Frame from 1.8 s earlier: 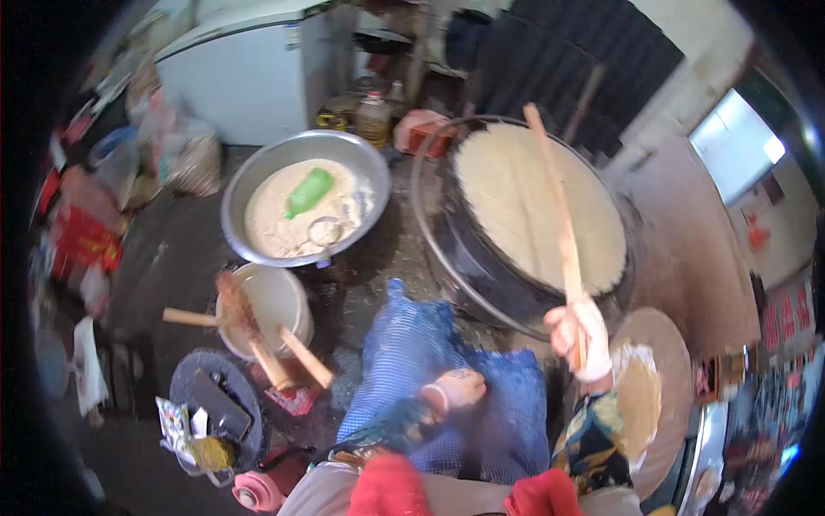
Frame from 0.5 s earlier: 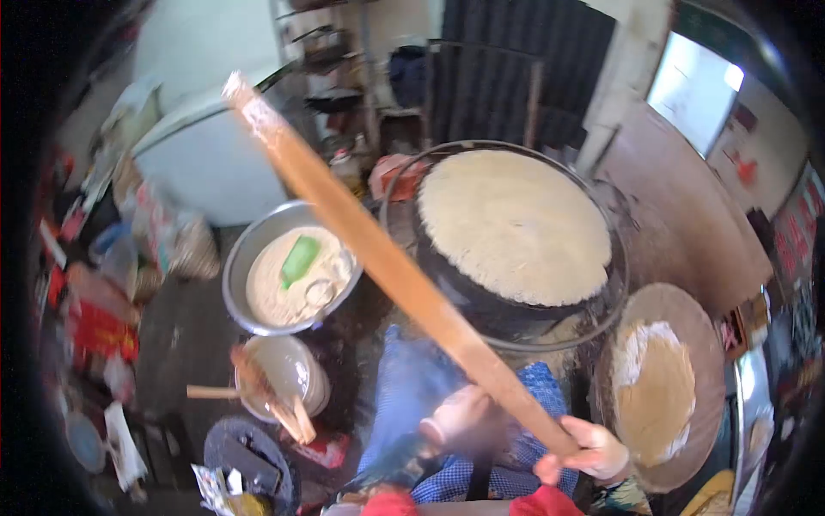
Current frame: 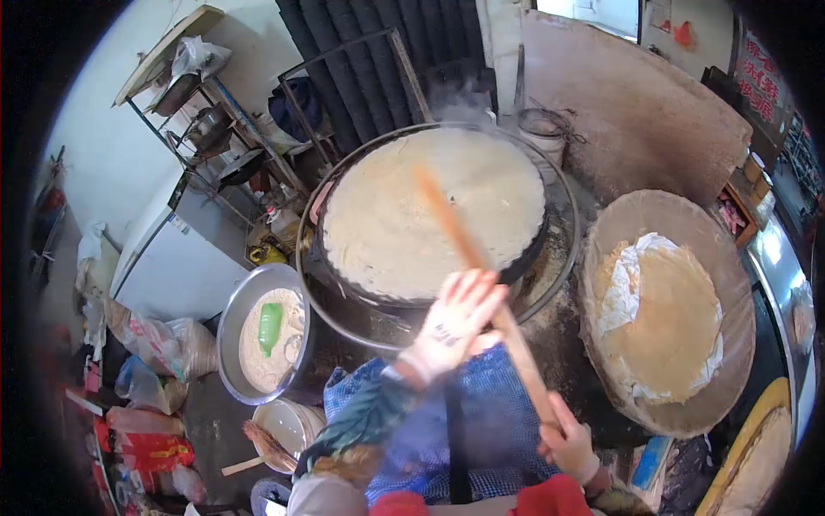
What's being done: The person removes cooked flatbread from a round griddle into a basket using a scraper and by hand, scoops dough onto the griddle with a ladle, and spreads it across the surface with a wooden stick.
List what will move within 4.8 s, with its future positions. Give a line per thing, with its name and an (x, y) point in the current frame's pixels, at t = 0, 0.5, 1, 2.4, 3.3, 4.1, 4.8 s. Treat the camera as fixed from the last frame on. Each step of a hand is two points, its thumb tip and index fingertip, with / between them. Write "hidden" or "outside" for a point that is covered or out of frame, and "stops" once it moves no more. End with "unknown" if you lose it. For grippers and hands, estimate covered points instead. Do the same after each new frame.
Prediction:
long wooden scraping stick: (492, 303) (454, 314) (519, 301) (513, 275) (488, 279) (379, 309) (350, 312)
left hand: (501, 336)/(495, 285) (456, 326)/(439, 273) (516, 311)/(513, 245) (507, 276)/(501, 228) (485, 293)/(474, 229) (370, 309)/(348, 271) (421, 359)/(418, 345)
right hand: (545, 431)/(552, 395) (495, 402)/(495, 382) (530, 421)/(545, 391) (539, 346)/(533, 330) (510, 393)/(520, 365) (423, 372)/(421, 350) (398, 371)/(394, 345)

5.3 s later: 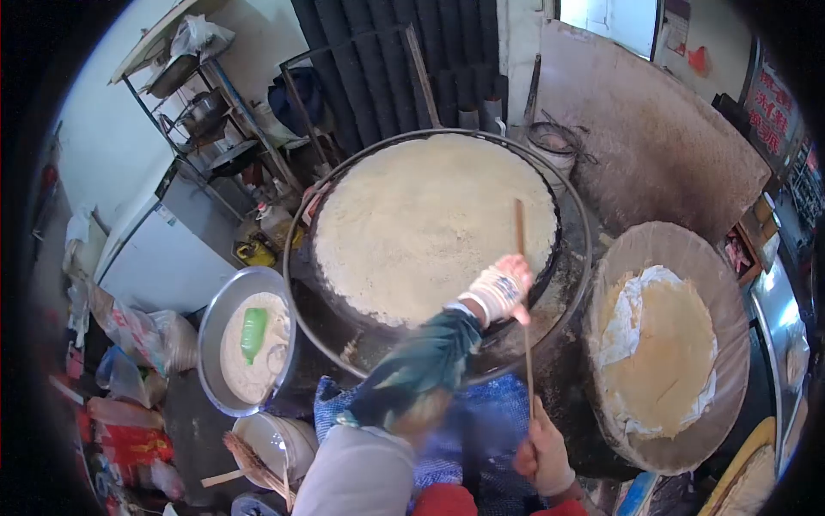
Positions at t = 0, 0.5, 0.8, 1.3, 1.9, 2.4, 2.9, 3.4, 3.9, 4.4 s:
long wooden scraping stick: (526, 316) (381, 285) (334, 347) (497, 353) (380, 305) (338, 360) (544, 347) (414, 276) (380, 344) (524, 249)
left hand: (525, 324)/(525, 276) (380, 283)/(364, 247) (337, 344)/(312, 303) (494, 366)/(491, 300) (337, 363)/(316, 334) (400, 401)/(411, 394) (544, 357)/(547, 295) (414, 279)/(400, 240) (385, 356)/(357, 301) (523, 251)/(502, 224)
right hand: (538, 419)/(539, 401) (422, 352)/(417, 337) (393, 409)/(391, 384) (525, 457)/(519, 436) (418, 404)/(418, 378) (398, 424)/(394, 406) (544, 465)/(548, 441) (456, 358)/(447, 342) (446, 439)/(446, 410) (582, 316)/(568, 307)

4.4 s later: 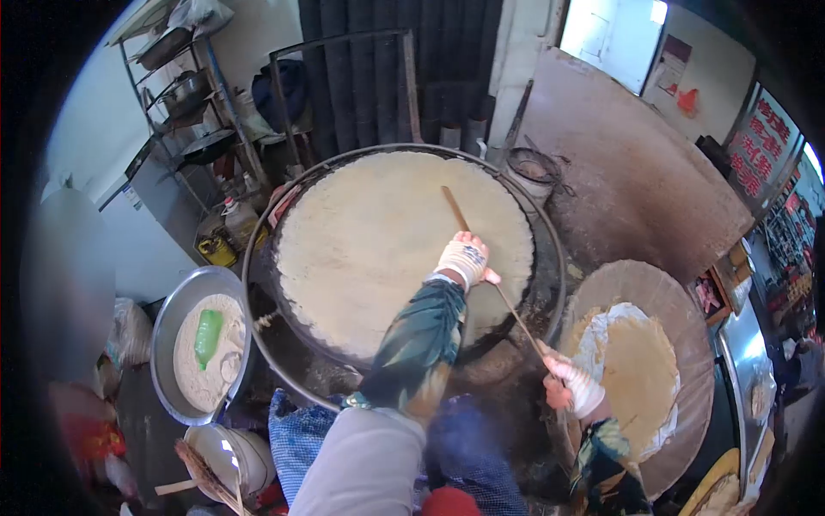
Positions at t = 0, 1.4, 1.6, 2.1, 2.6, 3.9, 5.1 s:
long wooden scraping stick: (498, 284) (412, 320) (357, 313) (317, 327) (358, 338) hidden hidden
blue scraper: hidden hidden hidden hidden hidden (584, 506) (420, 371)
left hand: (495, 284)/(476, 253) (403, 323)/(389, 277) (340, 315)/(326, 276) (280, 378)/(266, 347) (437, 445)/(430, 445) (425, 491)/(420, 489) (207, 344)/(202, 317)
right hand: (553, 359)/(539, 348) (451, 421)/(434, 401) (388, 403)/(377, 384) (386, 429)/(381, 398) (421, 407)/(418, 388) outside (417, 361)/(420, 364)

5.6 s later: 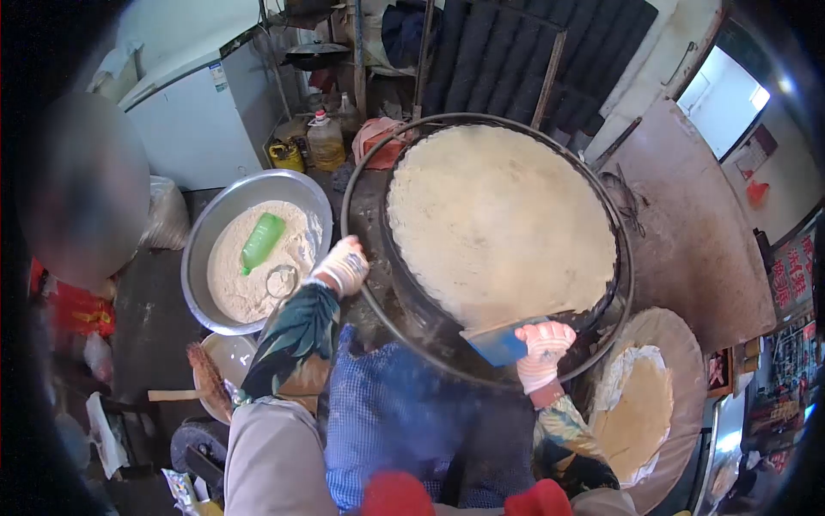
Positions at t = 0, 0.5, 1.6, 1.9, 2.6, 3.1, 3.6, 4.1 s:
large round flatbread: (500, 224) (506, 222) (506, 212) (506, 207) (510, 210) (522, 207) (525, 211) (526, 214)
blue scraper: (503, 342) (504, 348) (487, 309) (478, 301) (430, 242) (432, 223) (450, 221) (454, 214)
left hand: (354, 281)/(348, 275) (478, 458)/(491, 440) (404, 396)/(399, 369) (398, 390)/(389, 363) (318, 225)/(339, 204) (441, 375)/(438, 370) (463, 427)/(468, 411) (447, 378)/(454, 358)
right hand: (516, 332)/(526, 338) (515, 327)/(522, 332) (500, 289)/(503, 290) (495, 292)/(491, 287) (458, 261)/(453, 250) (450, 240)/(449, 227) (452, 238)/(456, 234) (456, 226)/(460, 223)

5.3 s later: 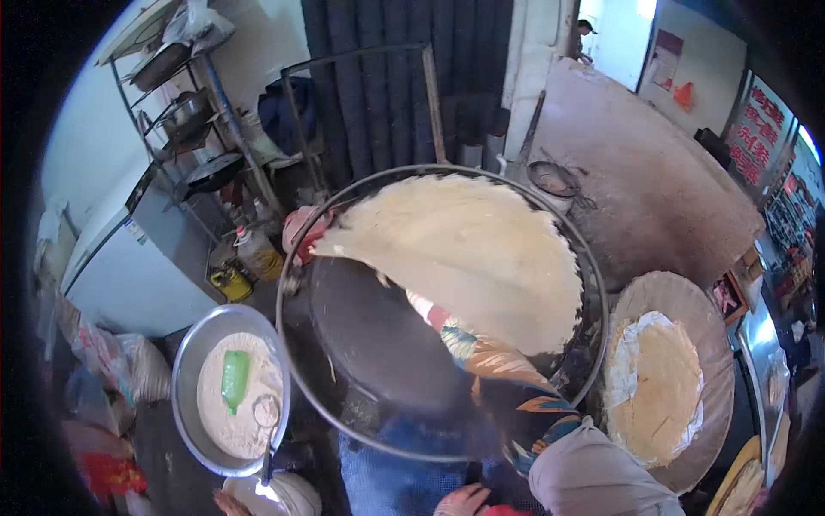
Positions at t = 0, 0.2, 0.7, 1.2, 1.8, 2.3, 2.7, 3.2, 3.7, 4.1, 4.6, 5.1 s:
large round flatbread: (464, 255) (456, 252) (460, 280) (460, 280) (445, 290) (462, 323) (585, 350) (704, 354) (653, 394) stops
blue scraper: hidden hidden (532, 373) outside outside stops
left hand: (483, 505)/(482, 491) (478, 494)/(477, 481) (487, 505)/(489, 496) (577, 482)/(593, 449) (394, 331)/(364, 305) (401, 362)/(370, 332) (483, 480)/(474, 447) (399, 508)/(384, 487) (408, 504)/(396, 485) outside outside outside
right hand: (409, 292)/(409, 282) (411, 292)/(409, 281) (552, 379)/(549, 364) outside (608, 497)/(611, 488) (547, 394)/(529, 396) (701, 358)/(696, 358) (691, 337)/(693, 334) (607, 434)/(611, 433) (485, 478)/(478, 468) outside outside

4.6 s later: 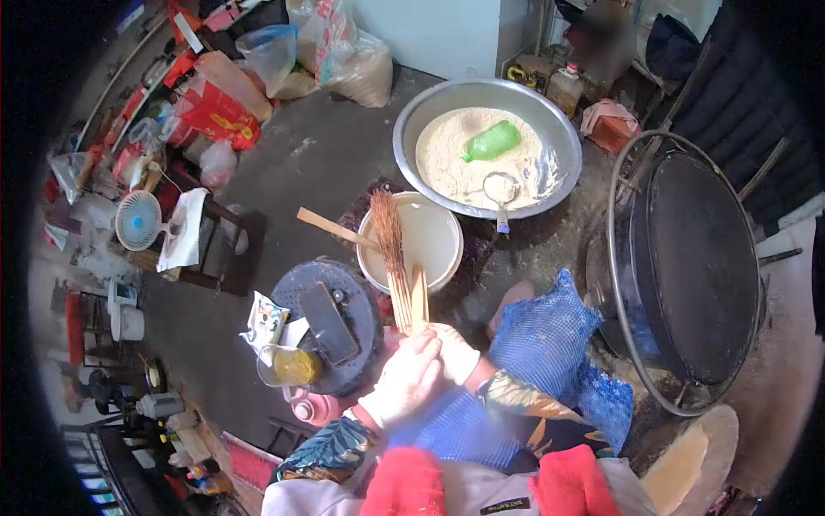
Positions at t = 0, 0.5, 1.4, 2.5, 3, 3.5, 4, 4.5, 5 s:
long wooden spreading stick: (424, 299) (497, 319) (633, 232) (686, 264) (719, 332) (732, 358) (733, 401) (697, 350) (709, 353)
metal ladle with blue handle: (501, 201) (501, 201) (506, 178) (521, 219) (635, 220) (705, 343) (674, 209) (480, 210) (504, 235)
lump of white dough: hidden hidden (526, 154) (553, 188) (699, 212) (715, 354) stops
left hand: (433, 363)/(438, 342) (437, 366)/(446, 347) (497, 210)/(495, 199) (502, 245)/(504, 238) (604, 273)/(598, 238) (648, 335)/(673, 336) (612, 283)/(624, 248) (464, 226)/(462, 216) (631, 391)/(650, 367)
right hand: (419, 324)/(412, 330) (574, 372)/(561, 379) (579, 328)/(574, 322) (635, 342)/(621, 349) (661, 377)/(658, 384) (684, 393)/(681, 397) (703, 423)/(698, 422) (669, 431)/(665, 435) (679, 418)/(679, 423)

